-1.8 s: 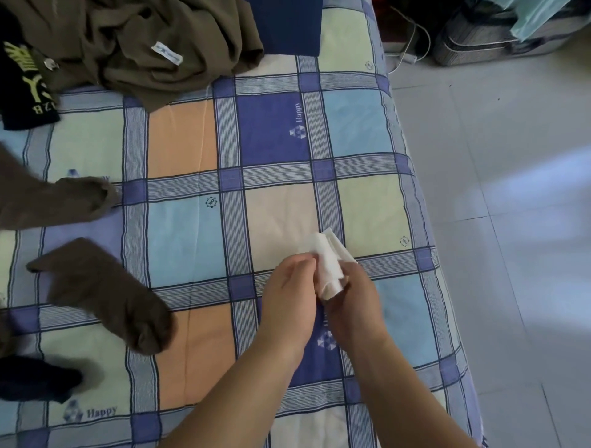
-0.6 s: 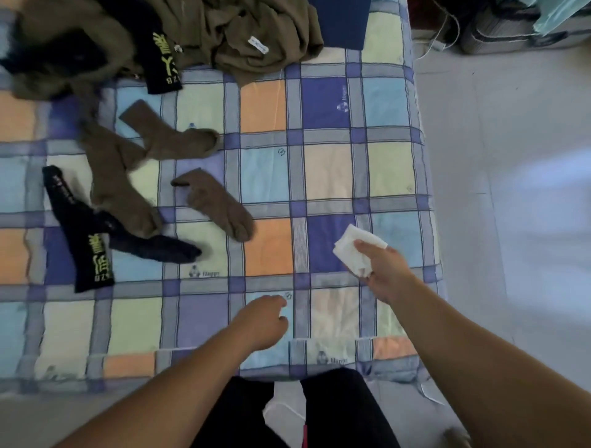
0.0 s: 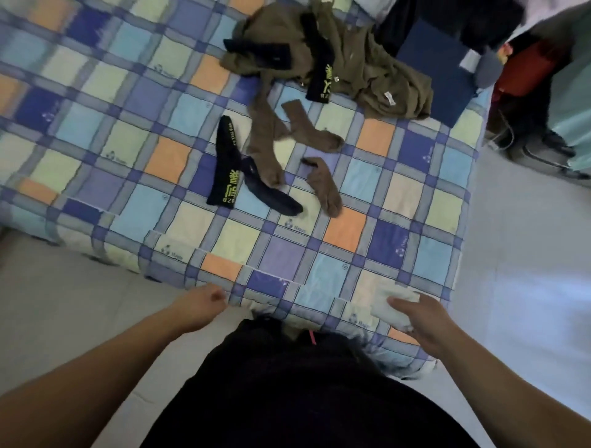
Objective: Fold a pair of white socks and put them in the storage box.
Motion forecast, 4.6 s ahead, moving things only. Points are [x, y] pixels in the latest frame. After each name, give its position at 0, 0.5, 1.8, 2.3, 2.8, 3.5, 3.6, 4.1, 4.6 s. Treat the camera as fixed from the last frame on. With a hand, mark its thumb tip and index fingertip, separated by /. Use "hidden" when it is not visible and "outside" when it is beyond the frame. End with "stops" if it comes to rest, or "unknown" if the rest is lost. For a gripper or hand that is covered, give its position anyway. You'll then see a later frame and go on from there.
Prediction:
folded white socks: [392, 308] [349, 298] [55, 263] outside outside outside outside outside outside
left hand: [224, 301]/[224, 303] [184, 378]/[186, 372] outside outside outside outside outside outside outside
right hand: [387, 300]/[390, 297] [347, 300]/[342, 300] [55, 265]/[57, 265] outside outside outside outside outside outside

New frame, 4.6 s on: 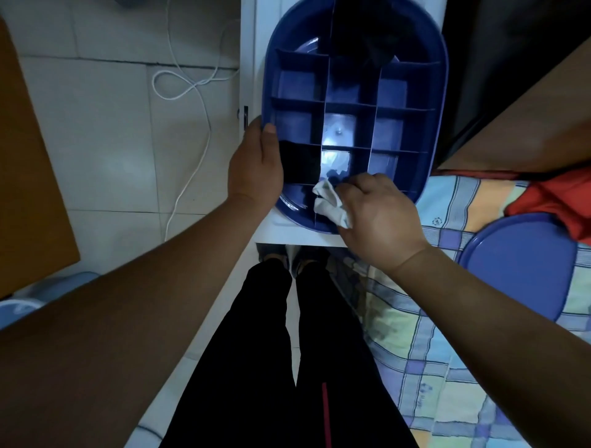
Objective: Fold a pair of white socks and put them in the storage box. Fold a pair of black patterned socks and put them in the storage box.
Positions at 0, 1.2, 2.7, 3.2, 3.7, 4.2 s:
folded white socks: [331, 203] [329, 208] [341, 211] [341, 211] [341, 211] hidden
left hand: [266, 125]/[278, 126] [261, 126]/[277, 144] [244, 338]/[229, 347] [244, 361]/[207, 363] [323, 442]/[298, 429] outside
right hand: [345, 213]/[345, 200] [330, 218]/[339, 198] [404, 403]/[426, 401] outside outside outside

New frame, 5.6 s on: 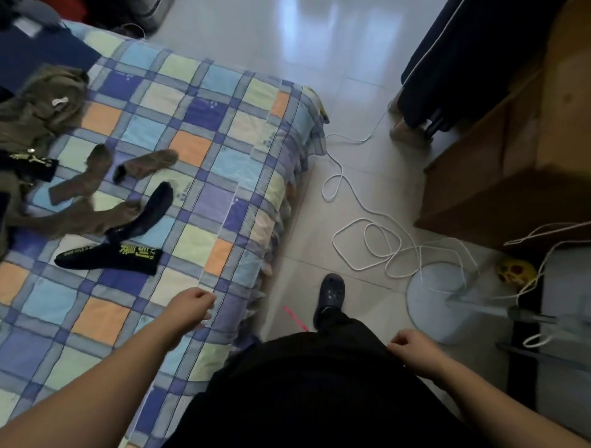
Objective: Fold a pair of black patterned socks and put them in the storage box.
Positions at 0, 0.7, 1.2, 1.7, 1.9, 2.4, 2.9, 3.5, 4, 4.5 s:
black sock with yellow lettering: [20, 163] [20, 163] [20, 163] [20, 163] [20, 163] [20, 163] [20, 163] outside [2, 149] [26, 125]
left hand: [213, 295]/[214, 304] [252, 258]/[252, 268] [192, 159]/[198, 170] [229, 215]/[231, 219] [223, 212]/[225, 216] [148, 232]/[155, 238] [103, 177]/[83, 179] [122, 182]/[104, 185] [121, 182]/[104, 185] [138, 180]/[116, 179]
right hand: [388, 350]/[394, 359] [357, 161]/[361, 166] [342, 128]/[350, 127] [247, 86]/[252, 78] [222, 98]/[228, 90] [136, 150]/[142, 150] [40, 156]/[45, 150] [31, 171]/[40, 167] [34, 146]/[28, 141] [30, 123]/[21, 120]

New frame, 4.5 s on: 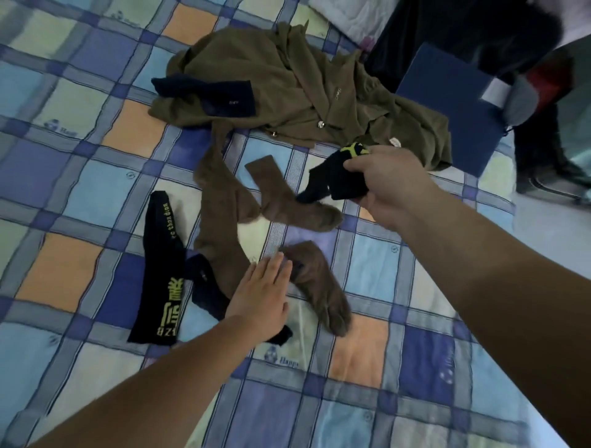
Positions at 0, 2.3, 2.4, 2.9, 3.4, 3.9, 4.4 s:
black sock with yellow lettering: [334, 176] [301, 412] [301, 412] [301, 412] [301, 412] [310, 437] [311, 402]
black sock with yellow lettering: [162, 270] [184, 305] [197, 324] [315, 381] [331, 391] stops
left hand: [287, 300]/[286, 261] [217, 413]/[220, 370] [221, 410]/[222, 367] [226, 410]/[220, 369] [229, 410]/[226, 363] outside/[289, 393] [258, 366]/[257, 369]
right hand: [343, 169]/[345, 159] [200, 345]/[209, 335] [217, 357]/[220, 344] [377, 405]/[374, 395] [385, 389]/[388, 386] [386, 385]/[389, 383] [383, 380]/[389, 381]

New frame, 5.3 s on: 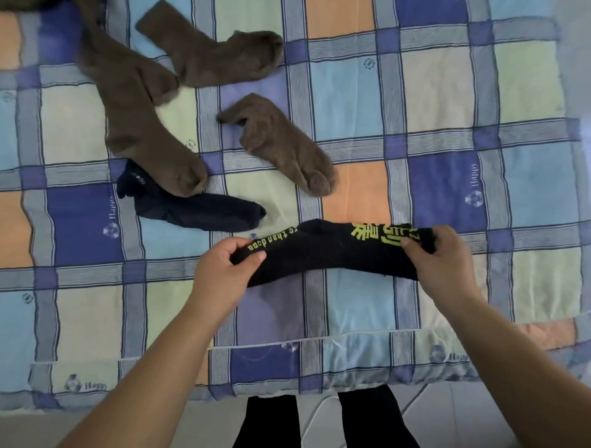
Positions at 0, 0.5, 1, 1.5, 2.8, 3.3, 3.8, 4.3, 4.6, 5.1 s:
black sock with yellow lettering: [323, 242] [337, 243] [334, 241] [396, 245] [406, 241] [428, 238] [475, 228] [465, 231] [486, 276] hidden
black sock with yellow lettering: [331, 248] [334, 248] [330, 247] [366, 248] [369, 246] [378, 245] [407, 233] [399, 235] [416, 266] [472, 397]
left hand: [262, 252]/[259, 249] [259, 255]/[247, 258] [257, 252]/[249, 256] [349, 242]/[330, 241] [347, 230]/[327, 232] [362, 229]/[345, 231] [420, 264]/[420, 244] [399, 313]/[406, 265] [350, 381]/[342, 360] outside
right hand: [403, 237]/[415, 240] [391, 235]/[400, 244] [389, 254]/[385, 243] [395, 242]/[387, 239] [398, 238]/[386, 235] [392, 239]/[386, 235] [438, 221]/[387, 229] [391, 232]/[386, 239] [406, 256]/[411, 255] [449, 409]/[450, 368]

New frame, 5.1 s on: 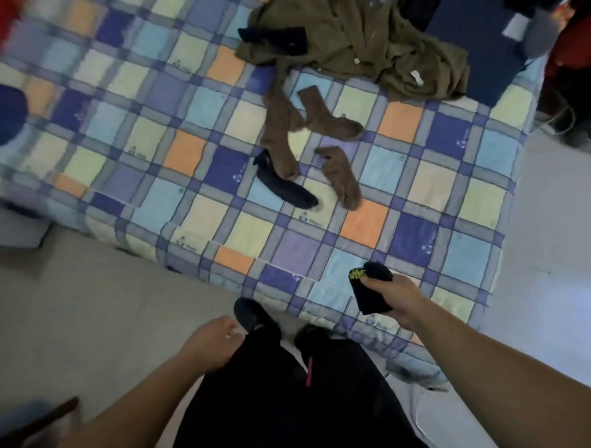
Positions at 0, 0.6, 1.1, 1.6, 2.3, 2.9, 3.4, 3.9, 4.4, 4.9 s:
black sock with yellow lettering: [369, 287] [228, 310] [73, 322] [46, 249] outside outside outside outside outside outside
black sock with yellow lettering: [369, 287] [228, 310] [73, 322] [46, 249] outside outside outside outside outside outside
left hand: [243, 333]/[239, 331] [82, 442]/[89, 439] outside outside outside outside outside outside outside outside
right hand: [359, 281]/[367, 282] [211, 316]/[226, 301] [66, 333]/[74, 320] [42, 260]/[50, 251] outside outside outside outside outside outside

